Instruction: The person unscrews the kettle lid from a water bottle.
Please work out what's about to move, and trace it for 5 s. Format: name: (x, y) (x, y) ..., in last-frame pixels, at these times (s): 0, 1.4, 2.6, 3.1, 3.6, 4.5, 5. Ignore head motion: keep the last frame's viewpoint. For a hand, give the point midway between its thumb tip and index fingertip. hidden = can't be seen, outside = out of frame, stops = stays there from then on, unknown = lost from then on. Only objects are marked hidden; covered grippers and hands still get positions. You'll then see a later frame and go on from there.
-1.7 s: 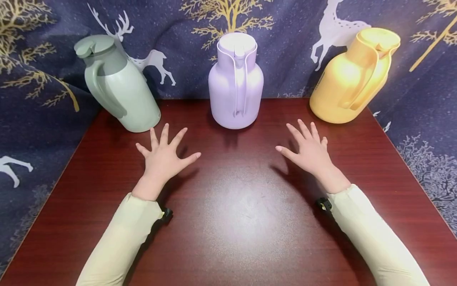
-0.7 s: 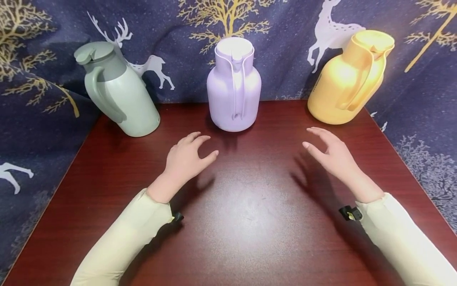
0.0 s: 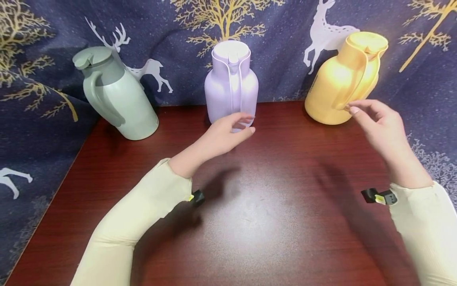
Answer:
yellow thermos kettle: (343, 83) (343, 83) (347, 83) (348, 83) (348, 84) (338, 87) (332, 90)
yellow kettle lid: (368, 42) (368, 42) (369, 41) (370, 42) (369, 42) (357, 47) (351, 49)
left hand: (254, 123) (340, 3) (332, 70) (335, 78) (332, 83) (320, 89) (308, 92)
right hand: (349, 105) (450, 23) (393, 67) (387, 70) (374, 68) (361, 69) (359, 73)

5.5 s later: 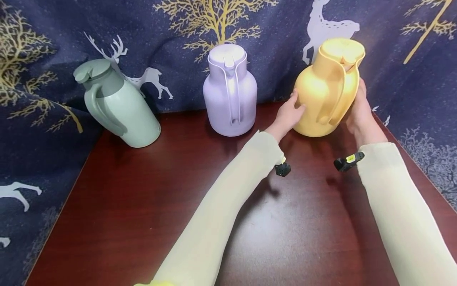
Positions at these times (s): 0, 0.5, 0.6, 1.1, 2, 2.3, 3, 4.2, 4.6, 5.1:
yellow thermos kettle: (326, 93) (320, 102) (318, 104) (309, 115) (290, 133) (282, 137) (267, 145) (240, 152) (234, 151) (233, 151)
yellow kettle lid: (342, 50) (336, 59) (334, 62) (325, 73) (301, 91) (292, 95) (274, 105) (240, 112) (232, 111) (231, 111)
left hand: (300, 94) (296, 102) (294, 104) (284, 116) (261, 135) (253, 140) (237, 150) (211, 161) (205, 161) (197, 156)
right hand: (352, 74) (347, 86) (346, 89) (340, 102) (322, 130) (314, 133) (298, 142) (269, 145) (263, 143) (263, 143)

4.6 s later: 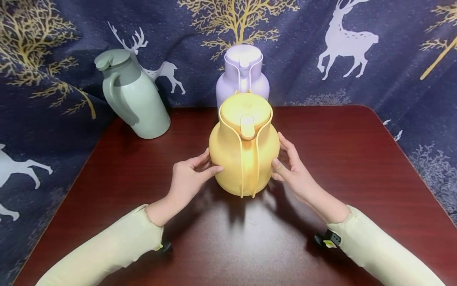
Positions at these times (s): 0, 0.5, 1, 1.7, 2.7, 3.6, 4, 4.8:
left hand: (215, 158) (209, 152) (248, 163) (260, 169) (248, 170) stops
right hand: (274, 145) (275, 145) (276, 145) (277, 133) (250, 115) stops

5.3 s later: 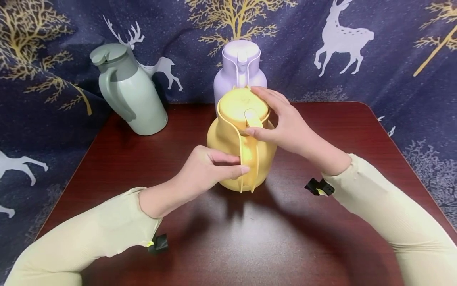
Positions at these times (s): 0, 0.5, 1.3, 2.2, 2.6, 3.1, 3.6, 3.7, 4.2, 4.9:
right hand: (249, 109) (252, 108) (255, 101) (252, 102) (251, 100) (253, 100) (243, 103) (242, 106) (244, 106) (247, 104)

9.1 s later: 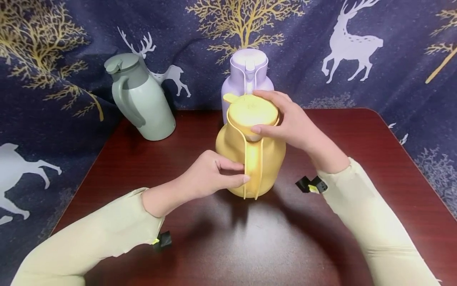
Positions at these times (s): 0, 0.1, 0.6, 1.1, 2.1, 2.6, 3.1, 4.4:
right hand: (253, 109) (253, 109) (253, 108) (269, 109) (256, 110) (256, 110) (256, 109) (248, 109)

